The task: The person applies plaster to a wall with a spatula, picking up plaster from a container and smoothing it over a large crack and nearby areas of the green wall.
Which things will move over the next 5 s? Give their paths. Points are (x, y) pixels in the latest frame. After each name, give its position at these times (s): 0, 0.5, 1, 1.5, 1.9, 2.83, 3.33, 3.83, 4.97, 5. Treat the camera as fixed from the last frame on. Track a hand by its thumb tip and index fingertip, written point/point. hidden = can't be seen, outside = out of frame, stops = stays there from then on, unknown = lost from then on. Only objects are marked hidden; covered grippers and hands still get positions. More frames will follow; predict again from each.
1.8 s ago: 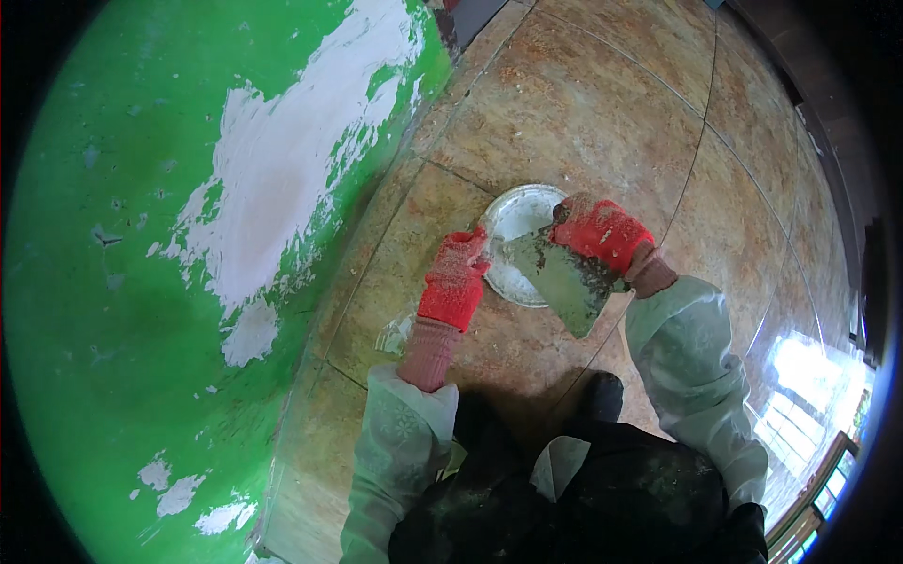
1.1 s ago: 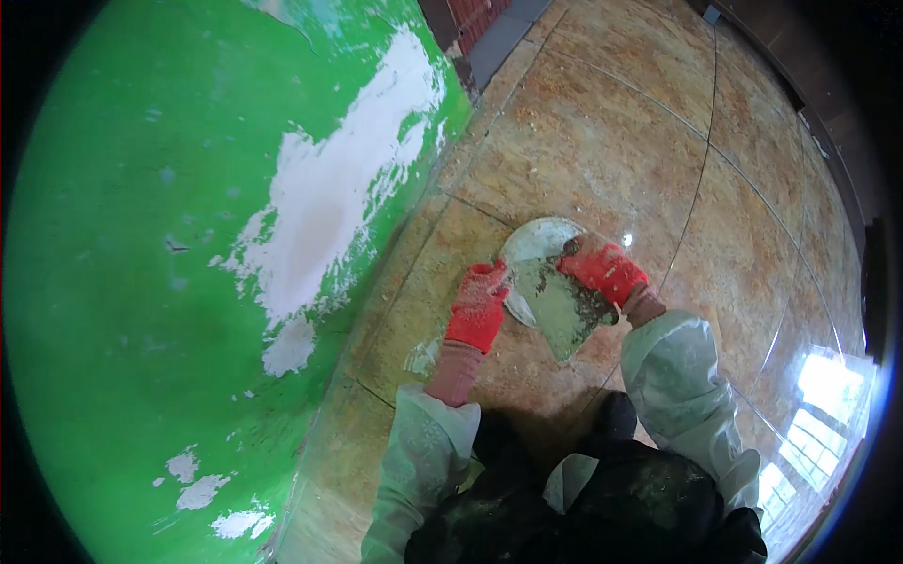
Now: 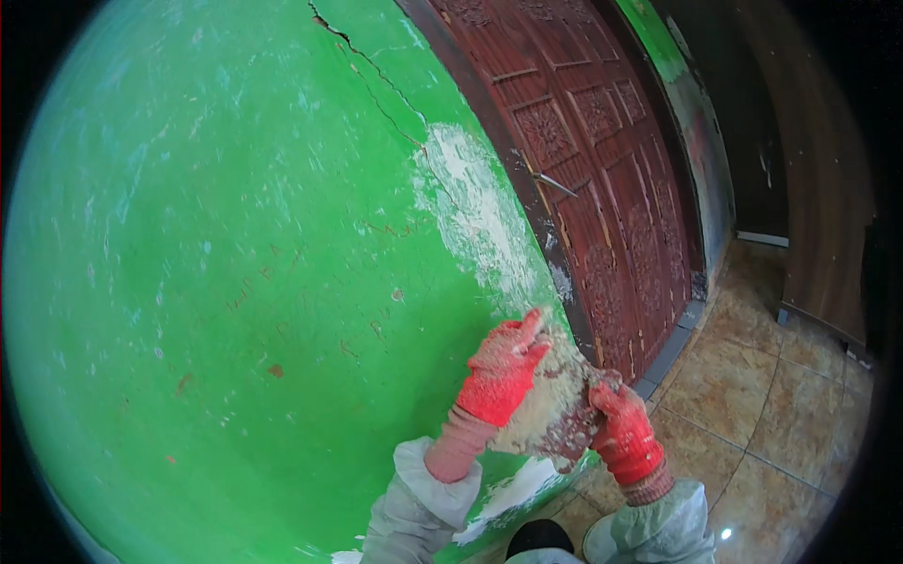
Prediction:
wide plaster-covered spatula: (553, 406) (517, 335) (495, 278) (444, 178) (438, 171) (483, 178) (492, 179) (501, 177) (509, 208) (508, 210)
left hand: (547, 347)/(541, 315) (455, 295)/(438, 267) (419, 334)/(402, 305) (412, 354)/(396, 323) (393, 346)/(380, 315) (387, 312)/(375, 284) (395, 303)/(385, 272) (398, 287)/(392, 255) (406, 263)/(413, 233) (404, 262)/(411, 233)
right hand: (599, 392)/(592, 387) (570, 324)/(563, 321) (526, 246)/(531, 258) (445, 186)/(464, 176) (425, 206)/(437, 197) (465, 211)/(460, 198) (464, 212)/(464, 201) (486, 209)/(482, 197) (476, 259)/(475, 233) (474, 260)/(473, 235)

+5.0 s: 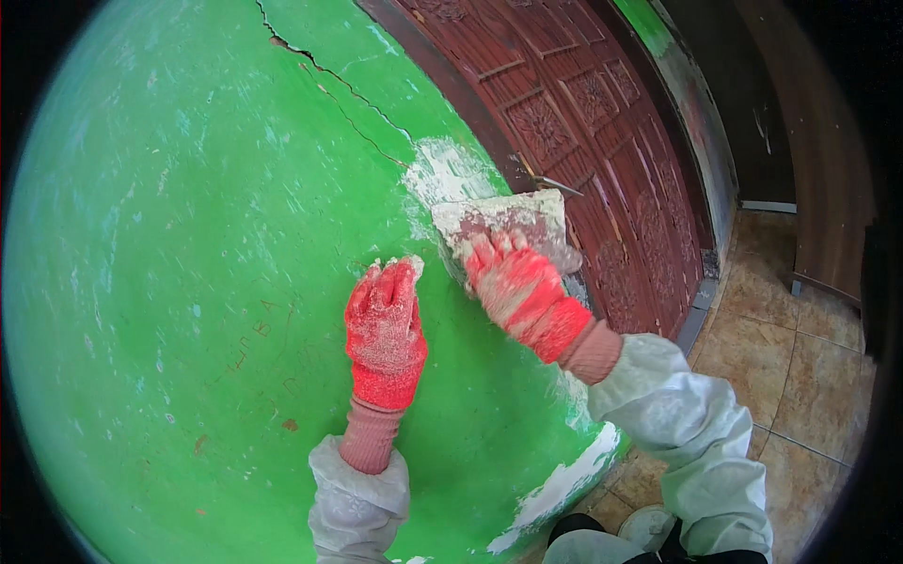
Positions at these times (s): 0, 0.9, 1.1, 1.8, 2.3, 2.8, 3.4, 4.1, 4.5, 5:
wide plaster-covered spatula: (508, 226) (528, 245) (521, 250) (517, 270) (518, 263) (521, 239) (511, 252) (521, 217) stops
left hand: (402, 300)/(406, 268) (402, 299)/(407, 267) (393, 311)/(397, 278) (403, 311)/(416, 278) (376, 311)/(387, 279) (378, 309)/(393, 269) stops
right hand: (477, 284)/(473, 256) (505, 299)/(495, 264) (530, 239)/(522, 218) (523, 230)/(534, 217) (521, 217)/(527, 204) (541, 198)/(542, 189) (486, 289)/(479, 265) (500, 276)/(489, 246) (502, 272)/(492, 246) (513, 278)/(502, 253)

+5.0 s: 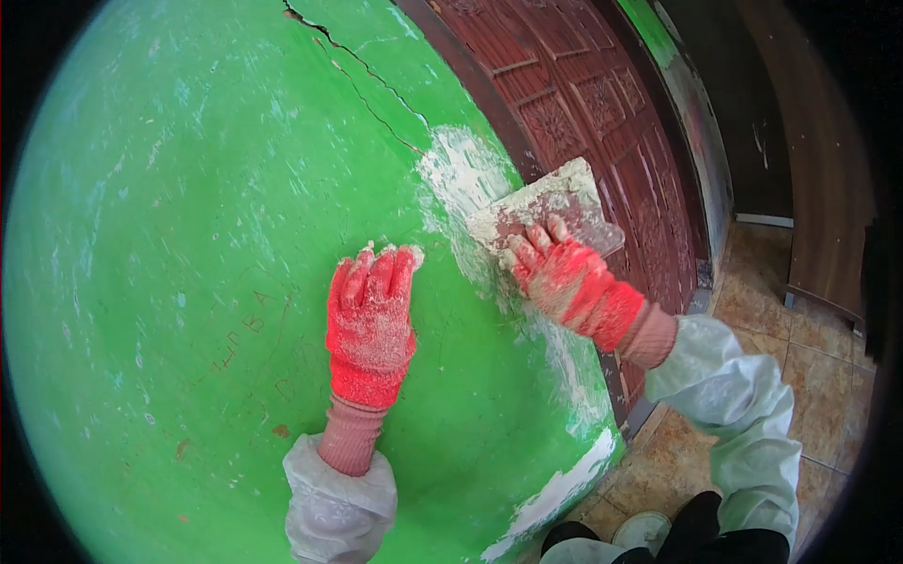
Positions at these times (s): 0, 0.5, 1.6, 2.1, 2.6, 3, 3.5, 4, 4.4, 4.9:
wide plaster-covered spatula: (545, 211) (553, 219) (560, 289) (563, 302) (548, 336) (550, 336) (565, 252) (521, 252) (527, 259) (553, 271)
left hand: (390, 303)/(409, 255) (383, 301)/(407, 255) (377, 292)/(393, 249) (378, 289)/(394, 248) (375, 290)/(392, 248) (373, 290)/(394, 243) (378, 289)/(393, 248) (390, 283)/(392, 233) (396, 282)/(385, 230) (382, 286)/(393, 233)
right hand: (528, 278)/(517, 251) (536, 287)/(522, 260) (552, 349)/(539, 324) (565, 341)/(548, 315) (567, 306)/(560, 296) (571, 308)/(566, 302) (586, 309)/(585, 261) (518, 307)/(515, 267) (522, 312)/(507, 273) (558, 320)/(538, 283)

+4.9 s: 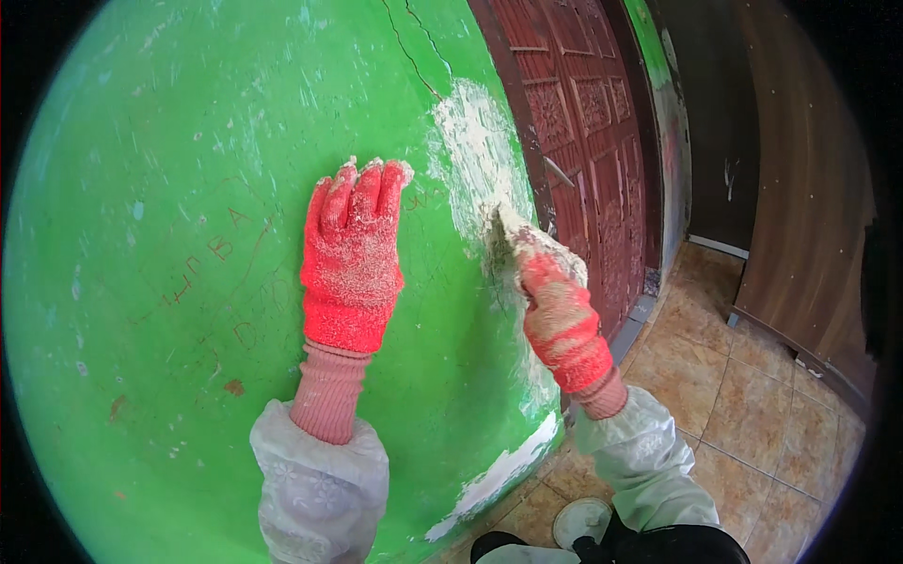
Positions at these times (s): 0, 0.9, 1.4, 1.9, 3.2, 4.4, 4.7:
wide plaster-covered spatula: (536, 244) (525, 234) (525, 224) (528, 222) (523, 270) (613, 520) (615, 530)
left hand: (367, 229)/(397, 170) (363, 236)/(396, 184) (459, 277)/(491, 225) (472, 280)/(476, 233) (348, 317)/(349, 279) (558, 550)/(556, 542) (515, 536)/(509, 529)
right hand: (534, 293)/(520, 253) (534, 288)/(522, 247) (498, 284)/(489, 247) (503, 287)/(491, 251) (499, 326)/(489, 292) (617, 506)/(621, 503) (622, 517)/(623, 513)

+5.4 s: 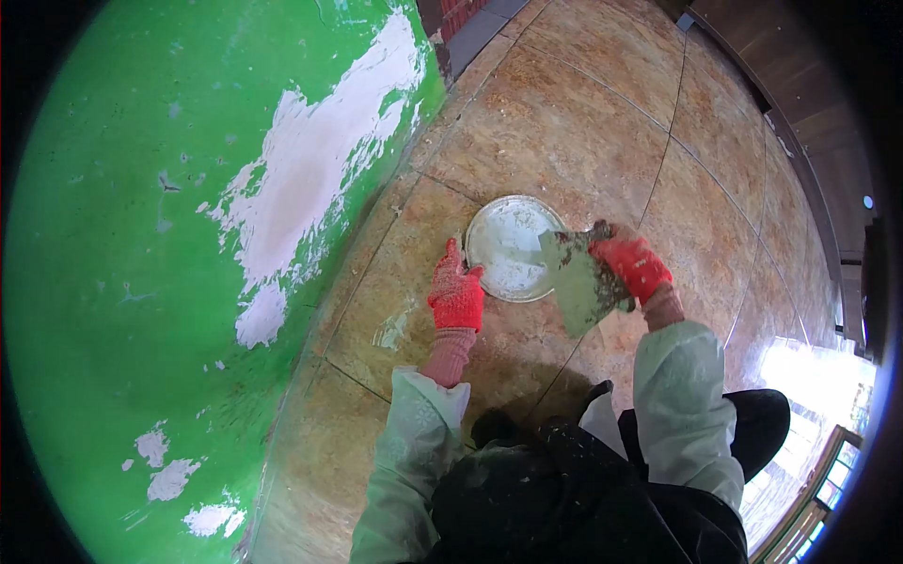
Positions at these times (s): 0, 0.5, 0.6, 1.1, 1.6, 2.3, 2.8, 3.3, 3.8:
wide plaster-covered spatula: (584, 278) (543, 236) (534, 235) (525, 228) (550, 244) (541, 254) (532, 277) (526, 297) (485, 262)
left hand: (479, 269)/(449, 241) (476, 268)/(450, 236) (474, 267)/(448, 238) (472, 261)/(448, 236) (471, 273)/(450, 247) (475, 276)/(456, 249) (472, 274)/(450, 247) (473, 269)/(457, 243) (441, 218)/(399, 168)
right hand: (587, 248)/(585, 240) (530, 203)/(534, 193) (525, 203)/(528, 193) (511, 203)/(503, 189) (537, 220)/(545, 215) (536, 237)/(542, 227) (532, 249)/(536, 240) (541, 269)/(539, 271) (524, 250)/(518, 243)

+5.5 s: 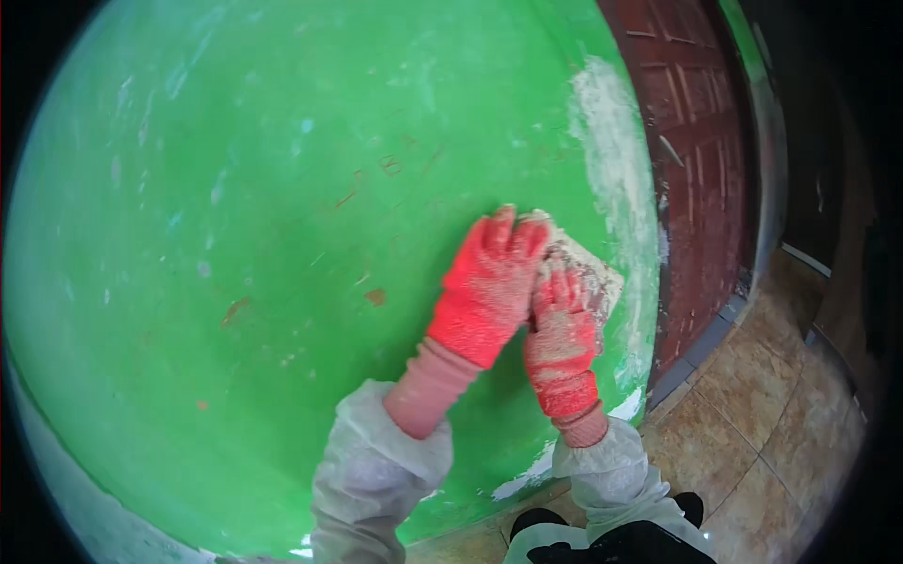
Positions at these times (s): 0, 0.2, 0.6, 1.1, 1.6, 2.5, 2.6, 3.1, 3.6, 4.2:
wide plaster-covered spatula: (578, 275) (588, 268) (602, 273) (590, 252) (613, 251) (616, 218) (610, 219) (611, 241) (616, 247) (618, 225)
left hand: (519, 276)/(543, 226) (530, 272)/(533, 223) (536, 282)/(540, 234) (505, 270)/(532, 218) (538, 292)/(557, 247) (502, 303)/(525, 251) (500, 301)/(519, 250) (478, 286)/(503, 240) (465, 272)/(496, 228) (468, 269)/(494, 230)
right hand: (536, 312)/(547, 268) (543, 317)/(548, 267) (552, 312)/(555, 276) (563, 299)/(556, 258) (573, 306)/(572, 271) (585, 278)/(582, 244) (578, 274)/(577, 241) (581, 293)/(575, 259) (605, 292)/(593, 268) (607, 278)/(586, 243)

